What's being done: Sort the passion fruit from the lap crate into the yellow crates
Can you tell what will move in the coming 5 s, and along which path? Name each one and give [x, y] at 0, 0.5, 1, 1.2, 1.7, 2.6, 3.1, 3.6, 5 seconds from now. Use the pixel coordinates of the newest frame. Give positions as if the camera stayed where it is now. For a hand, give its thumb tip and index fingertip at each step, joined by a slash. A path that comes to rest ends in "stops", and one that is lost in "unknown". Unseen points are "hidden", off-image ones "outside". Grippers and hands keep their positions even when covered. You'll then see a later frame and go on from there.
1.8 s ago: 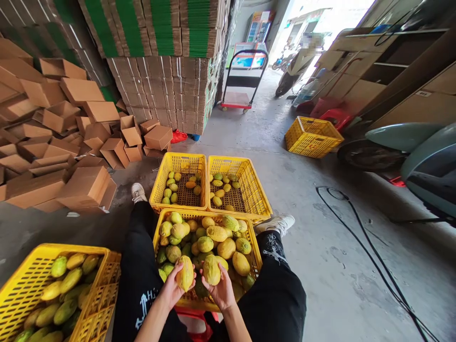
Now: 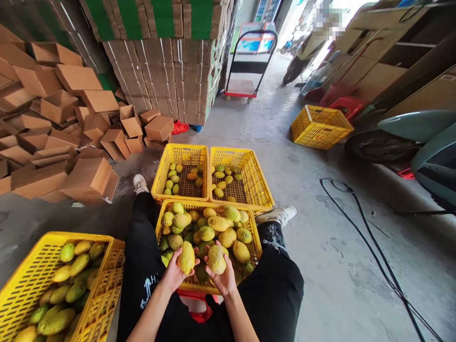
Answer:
yellow oval passion fruit: [186, 257] [186, 259] [185, 260] [184, 258] [204, 226] hidden hidden hidden hidden
yellow-green wrinkled passion fruit: [217, 259] [209, 260] [210, 248] [198, 197] [188, 181] stops
small yellow passion fruit: hidden hidden hidden hidden [188, 260] [188, 260] [187, 258] [189, 247] [178, 251]
left hand: [182, 250]/[190, 246] [181, 250]/[187, 245] [182, 249]/[185, 246] [179, 247]/[184, 247] [192, 218]/[201, 216] [187, 247]/[186, 241] [196, 268]/[190, 251] [186, 244]/[186, 240] [173, 242]/[184, 236]
right hand: [221, 255]/[217, 242] [218, 258]/[215, 245] [217, 242]/[217, 231] [211, 204]/[205, 198] [271, 278]/[263, 264] [213, 265]/[216, 257] [220, 251]/[224, 248] [227, 248]/[221, 247] [229, 250]/[216, 244]

